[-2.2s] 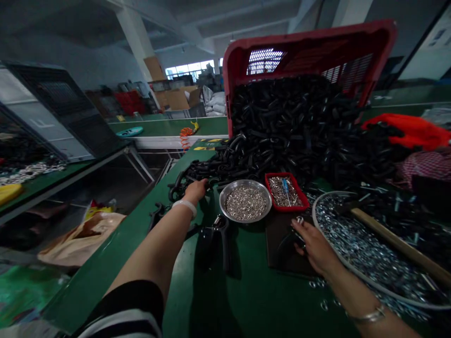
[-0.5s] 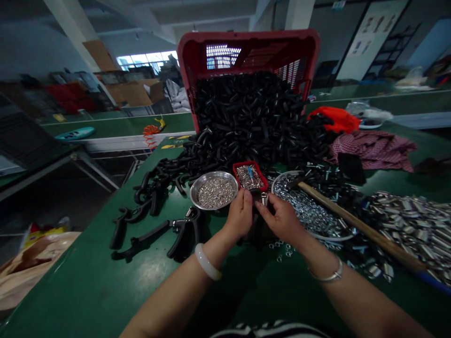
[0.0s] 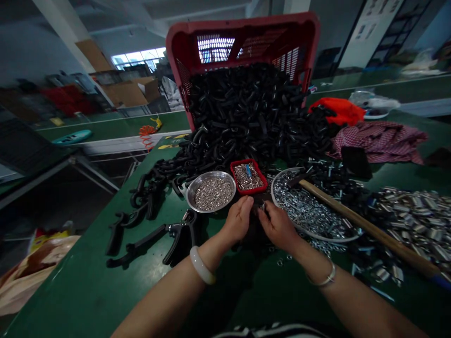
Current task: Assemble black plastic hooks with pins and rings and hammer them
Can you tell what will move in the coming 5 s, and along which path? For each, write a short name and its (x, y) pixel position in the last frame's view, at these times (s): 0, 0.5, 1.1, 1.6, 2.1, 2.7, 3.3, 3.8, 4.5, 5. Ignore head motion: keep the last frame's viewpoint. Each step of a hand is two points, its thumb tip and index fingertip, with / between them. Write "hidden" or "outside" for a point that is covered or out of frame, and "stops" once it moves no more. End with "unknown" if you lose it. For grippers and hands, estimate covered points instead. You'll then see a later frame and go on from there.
curved black plastic hook half: (251, 210) (249, 211) (252, 206) (250, 210) (254, 221) (251, 219) (254, 219) (255, 221) (255, 223) (253, 212)
small metal pin: hidden hidden hidden hidden hidden (248, 175) (273, 199) (267, 203) hidden hidden
left hand: (249, 197)/(253, 209) (248, 196)/(250, 209) (265, 206)/(254, 196) (266, 226)/(249, 196) (263, 239)/(252, 199) (245, 175)/(244, 175) (250, 207)/(249, 206) (256, 216)/(253, 212) (262, 236)/(256, 212) (261, 203)/(256, 216)
right hand: (257, 209)/(256, 212) (255, 209)/(257, 213) (255, 201)/(256, 205) (253, 200)/(251, 207) (245, 185)/(244, 184) (249, 177)/(249, 177) (274, 200)/(273, 196) (270, 204)/(267, 204) (269, 216)/(264, 207) (271, 209)/(266, 206)

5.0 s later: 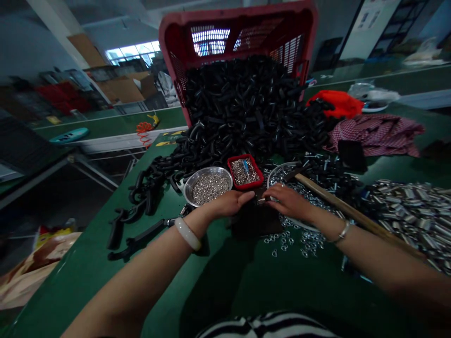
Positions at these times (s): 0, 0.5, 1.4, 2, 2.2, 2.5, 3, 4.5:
black plastic hook half with metal sleeve: (259, 207) (254, 214) (244, 211) stops
curved black plastic hook half: (248, 205) (246, 206) (242, 202) (244, 203) (244, 203) (243, 203) (239, 214) (239, 214)
blue-handled awl: (246, 168) (246, 168) (267, 163) (268, 186) (268, 186) (267, 179) (237, 165) (239, 167)
left hand: (255, 196)/(251, 209) (246, 205)/(241, 201) (246, 206)/(237, 192) (244, 204)/(238, 192) (244, 204)/(238, 192) (244, 204)/(239, 192) (212, 199)/(209, 197) (214, 195)/(215, 194)
right hand: (266, 203)/(261, 200) (262, 202)/(263, 202) (256, 168)/(257, 165) (254, 194)/(260, 189) (254, 192)/(260, 189) (253, 187)/(260, 182) (231, 177)/(233, 177) (261, 193)/(260, 194)

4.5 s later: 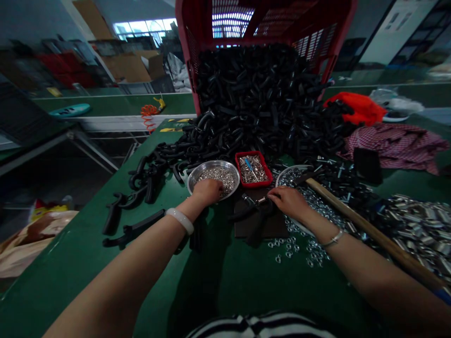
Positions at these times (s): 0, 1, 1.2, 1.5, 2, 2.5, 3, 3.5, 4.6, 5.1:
black plastic hook half with metal sleeve: (261, 215) (261, 215) (261, 215) (261, 215) (261, 215) (261, 215) (261, 215) (247, 220) (268, 214) (269, 217)
curved black plastic hook half: (244, 212) (244, 212) (244, 212) (244, 212) (244, 212) (244, 212) (244, 212) (246, 211) (252, 209) (251, 212)
left hand: (220, 191)/(220, 191) (230, 181)/(230, 184) (232, 181)/(231, 180) (232, 181)/(228, 181) (228, 181)/(223, 181) (226, 192)/(224, 189) (222, 186)/(222, 185) (248, 200)/(247, 198) (254, 203)/(255, 203) (252, 203)/(255, 202)
right hand: (269, 195)/(267, 196) (244, 184)/(239, 181) (231, 179)/(229, 178) (231, 177)/(229, 177) (227, 179)/(222, 177) (222, 188)/(220, 187) (260, 203)/(258, 204) (262, 207)/(260, 207) (270, 220)/(261, 209) (270, 220)/(261, 208)

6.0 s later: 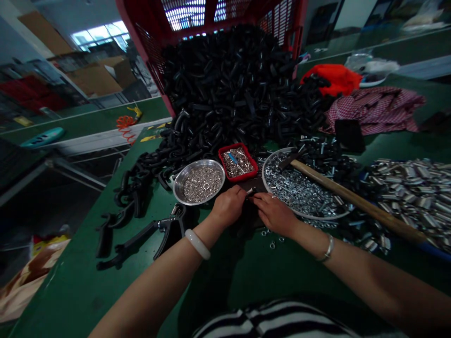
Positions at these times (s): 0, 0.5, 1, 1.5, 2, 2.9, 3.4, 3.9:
black plastic hook half with metal sleeve: (249, 207) (250, 206) (251, 205) (251, 207) (251, 207) (247, 211) (245, 213) (178, 225)
curved black plastic hook half: (243, 205) (242, 205) (241, 202) (241, 199) (242, 199) (237, 203) (233, 207) (169, 234)
wooden-handled hammer: (338, 190) (338, 190) (334, 200) (308, 212) (317, 195) (294, 215) (311, 195) (340, 177)
left hand: (241, 198)/(243, 197) (240, 203)/(245, 198) (251, 216)/(249, 200) (247, 221)/(248, 200) (246, 221)/(248, 200) (245, 223)/(236, 198) (240, 228)/(230, 202) (185, 233)/(170, 218)
right hand: (259, 209)/(249, 200) (291, 196)/(283, 182) (337, 205)/(330, 199) (331, 228)/(316, 203) (339, 225)/(321, 200) (325, 228)/(302, 205) (334, 216)/(326, 192) (331, 173)/(323, 168)

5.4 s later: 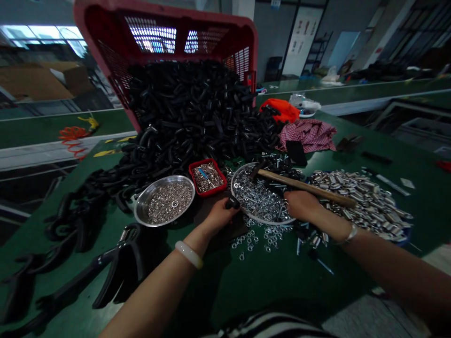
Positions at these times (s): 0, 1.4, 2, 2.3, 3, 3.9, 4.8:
black plastic hook piece: (232, 204) (238, 215) (238, 232) (236, 235) (230, 235) (223, 224) (222, 224)
left hand: (242, 206)/(237, 205) (256, 214)/(251, 213) (250, 220)/(249, 219) (248, 224)/(246, 226) (242, 223)/(240, 225) (224, 210)/(230, 209) (228, 200)/(231, 205)
right hand: (287, 204)/(283, 205) (259, 209)/(261, 208) (248, 206)/(254, 199) (238, 210)/(243, 204) (233, 212)/(236, 205) (244, 193)/(243, 193) (263, 198)/(257, 193)

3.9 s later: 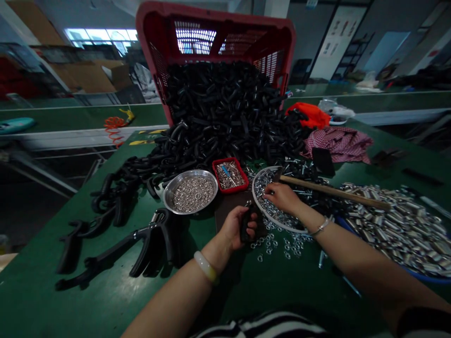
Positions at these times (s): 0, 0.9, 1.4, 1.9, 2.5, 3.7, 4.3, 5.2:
black plastic hook piece: (246, 223) (245, 222) (245, 224) (246, 225) (248, 227) (235, 211) (238, 222) (238, 221)
left hand: (248, 209)/(254, 209) (252, 200)/(254, 205) (251, 199)/(251, 207) (253, 200)/(253, 209) (251, 202)/(257, 213) (247, 201)/(246, 205) (241, 200)/(244, 213) (244, 201)/(246, 214)
right hand: (266, 195)/(265, 195) (288, 203)/(281, 197) (307, 223)/(296, 217) (316, 218)/(307, 209) (279, 201)/(275, 196) (253, 200)/(254, 223) (249, 204)/(251, 216) (247, 205)/(249, 217)

